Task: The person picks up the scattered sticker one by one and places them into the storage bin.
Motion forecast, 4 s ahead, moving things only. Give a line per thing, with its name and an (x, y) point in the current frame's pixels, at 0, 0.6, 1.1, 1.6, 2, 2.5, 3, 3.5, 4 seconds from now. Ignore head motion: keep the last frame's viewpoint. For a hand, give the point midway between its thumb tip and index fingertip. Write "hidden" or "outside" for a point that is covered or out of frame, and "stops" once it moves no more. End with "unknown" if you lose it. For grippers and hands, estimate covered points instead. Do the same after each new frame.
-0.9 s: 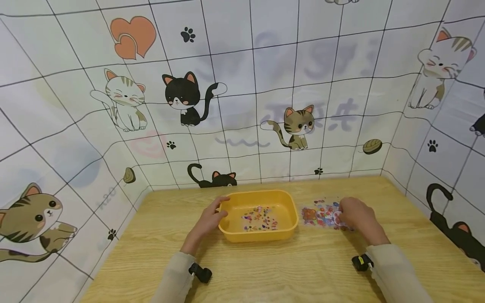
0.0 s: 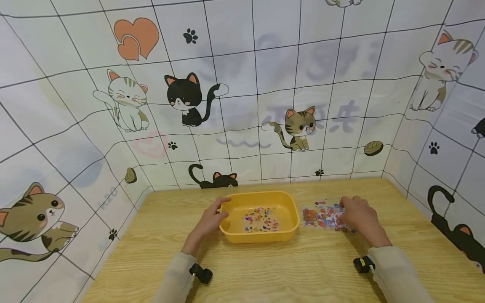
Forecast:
clear sticker sheet with brown bear and white cat: (326, 216) (326, 216) (328, 216) (330, 209) (333, 198) (332, 190) (332, 185) (329, 183) (322, 185)
right hand: (343, 215) (344, 211) (353, 207) (357, 195) (361, 188) (365, 178) (365, 173) (363, 172) (354, 171)

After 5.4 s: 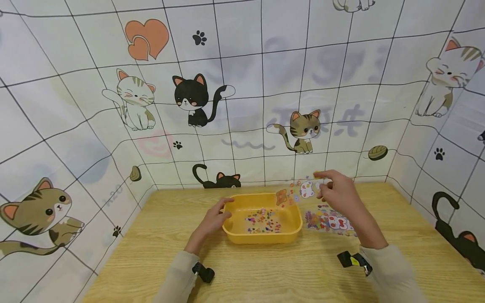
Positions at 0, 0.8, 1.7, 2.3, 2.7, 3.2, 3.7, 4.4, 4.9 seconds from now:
clear sticker sheet with brown bear and white cat: (296, 193) (264, 207) (255, 219) stops
right hand: (321, 179) (279, 190) (276, 206) (280, 214) (284, 213) (278, 216) stops

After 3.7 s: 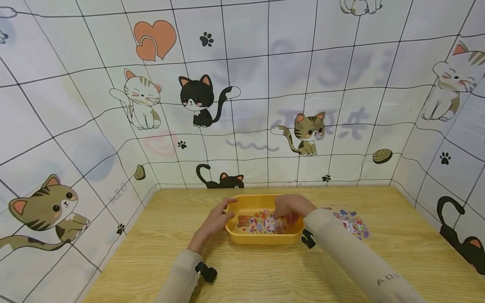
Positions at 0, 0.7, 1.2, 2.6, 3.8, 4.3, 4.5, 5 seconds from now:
right hand: (279, 218) (280, 217) (282, 217) (311, 210) (350, 210) (359, 218) (359, 222) (359, 226)

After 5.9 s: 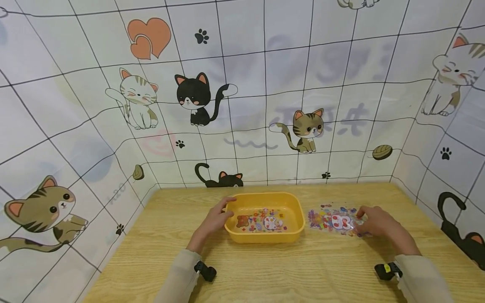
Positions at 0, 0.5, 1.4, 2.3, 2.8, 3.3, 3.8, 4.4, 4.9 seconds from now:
clear sticker sheet with red-bow white cat: (337, 221) (337, 221) (337, 221) (336, 221) (337, 221) (338, 218) (340, 211) (343, 205) (345, 202)
right hand: (360, 224) (359, 221) (361, 227) (360, 227) (363, 221) (363, 211) (366, 204) (370, 197) (373, 196)

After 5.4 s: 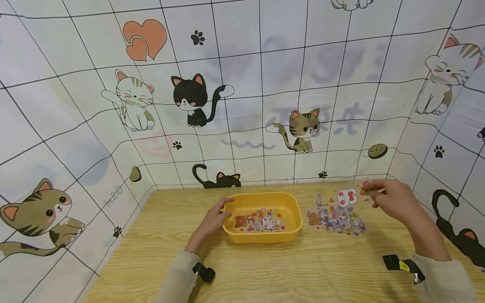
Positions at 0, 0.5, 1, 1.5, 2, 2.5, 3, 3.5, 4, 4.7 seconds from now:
clear sticker sheet with red-bow white cat: (342, 198) (342, 196) (339, 194) (332, 189) (324, 187) (307, 186) (290, 191) (284, 192) stops
right hand: (369, 191) (370, 188) (368, 186) (364, 182) (355, 181) (333, 178) (312, 181) (304, 181) stops

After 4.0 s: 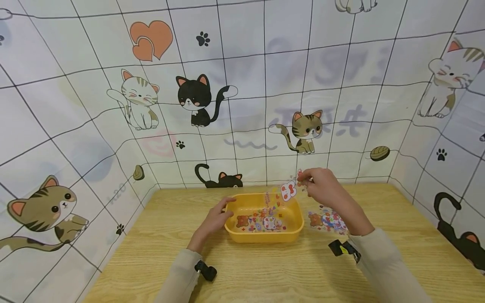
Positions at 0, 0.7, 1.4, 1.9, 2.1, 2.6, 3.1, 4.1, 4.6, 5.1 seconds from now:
clear sticker sheet with red-bow white cat: (283, 193) (286, 193) (287, 193) (287, 194) (284, 193) (274, 194) (257, 205) (252, 218) (254, 220) (255, 221)
right hand: (305, 182) (308, 182) (308, 182) (308, 182) (305, 181) (293, 182) (272, 190) (268, 202) (272, 209) (274, 212)

